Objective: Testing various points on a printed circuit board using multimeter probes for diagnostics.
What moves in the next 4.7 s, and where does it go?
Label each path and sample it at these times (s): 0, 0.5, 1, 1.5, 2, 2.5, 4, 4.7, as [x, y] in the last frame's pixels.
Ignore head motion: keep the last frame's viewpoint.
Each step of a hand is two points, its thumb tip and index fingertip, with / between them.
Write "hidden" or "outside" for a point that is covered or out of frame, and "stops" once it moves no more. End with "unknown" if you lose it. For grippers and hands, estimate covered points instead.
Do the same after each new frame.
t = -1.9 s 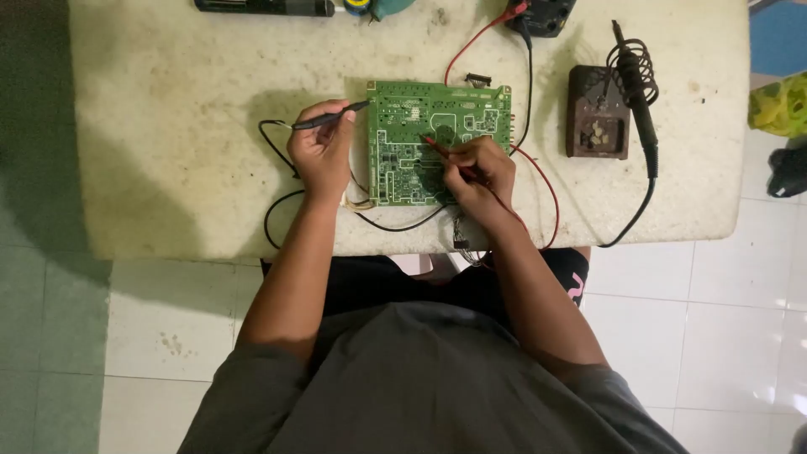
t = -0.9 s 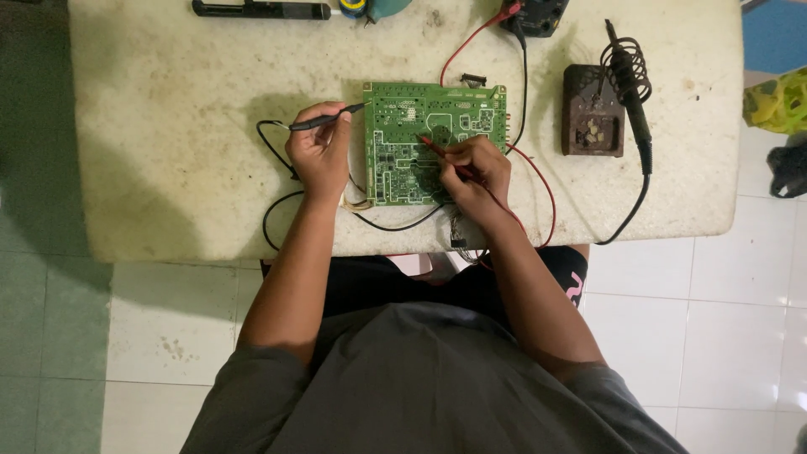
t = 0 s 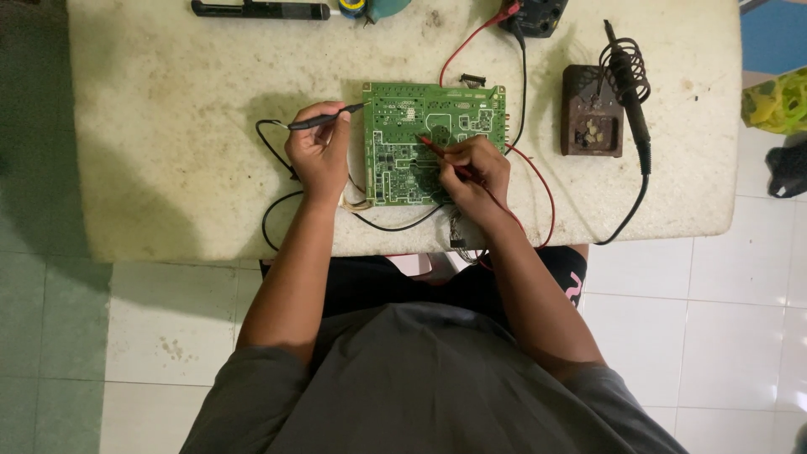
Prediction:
black multimeter probe: [323, 119] [323, 118] [323, 121] [326, 141] stops
left hand: [345, 110]/[335, 112] [345, 110]/[336, 112] [345, 112]/[335, 114] [353, 137]/[340, 136] stops

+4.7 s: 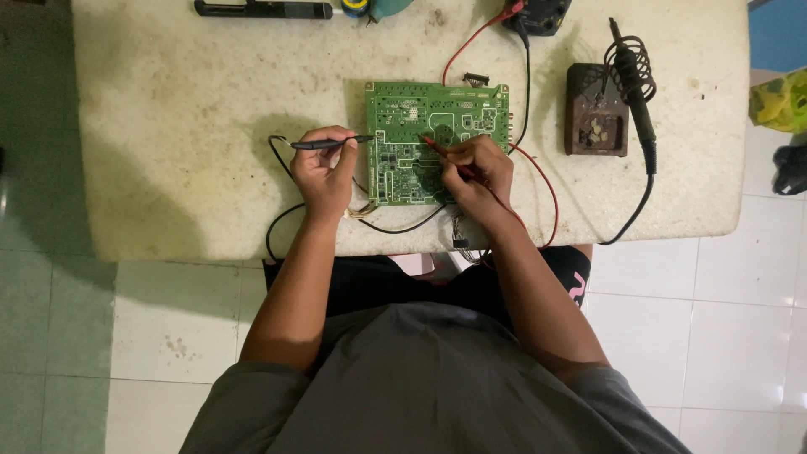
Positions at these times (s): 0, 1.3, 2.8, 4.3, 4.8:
red multimeter probe: [443, 150] [442, 150] [418, 150] stops
right hand: [446, 157]/[450, 161] [446, 158]/[450, 161] [420, 157]/[426, 161] [422, 161]/[426, 167] [422, 160]/[425, 168]

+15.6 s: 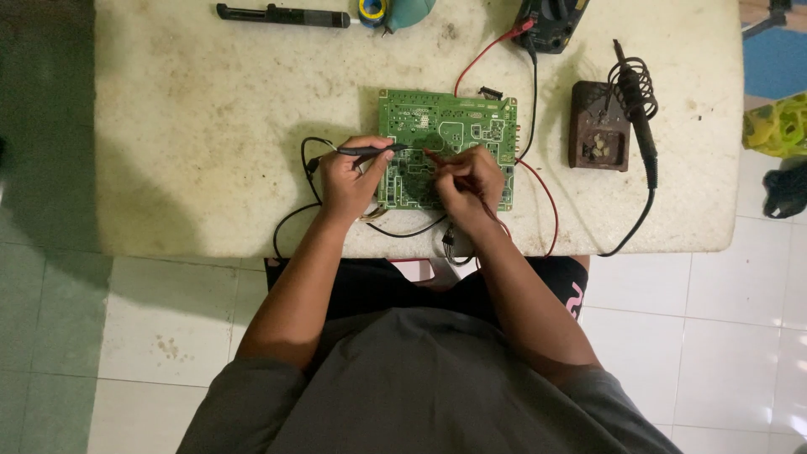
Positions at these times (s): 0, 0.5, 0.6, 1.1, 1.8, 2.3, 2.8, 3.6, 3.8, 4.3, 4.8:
black multimeter probe: [369, 150] [370, 150] [370, 151] [370, 149] [371, 150] [353, 152] stops

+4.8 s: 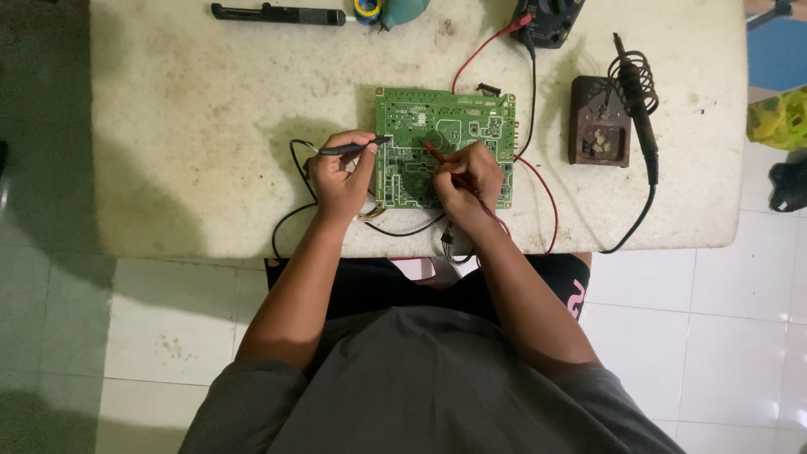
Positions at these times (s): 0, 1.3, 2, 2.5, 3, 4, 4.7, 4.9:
red multimeter probe: [440, 156] [472, 146] [467, 154] stops
right hand: [444, 163]/[452, 174] [465, 149]/[475, 151] [468, 158]/[477, 165] [469, 158]/[477, 164] [465, 157]/[475, 165] stops

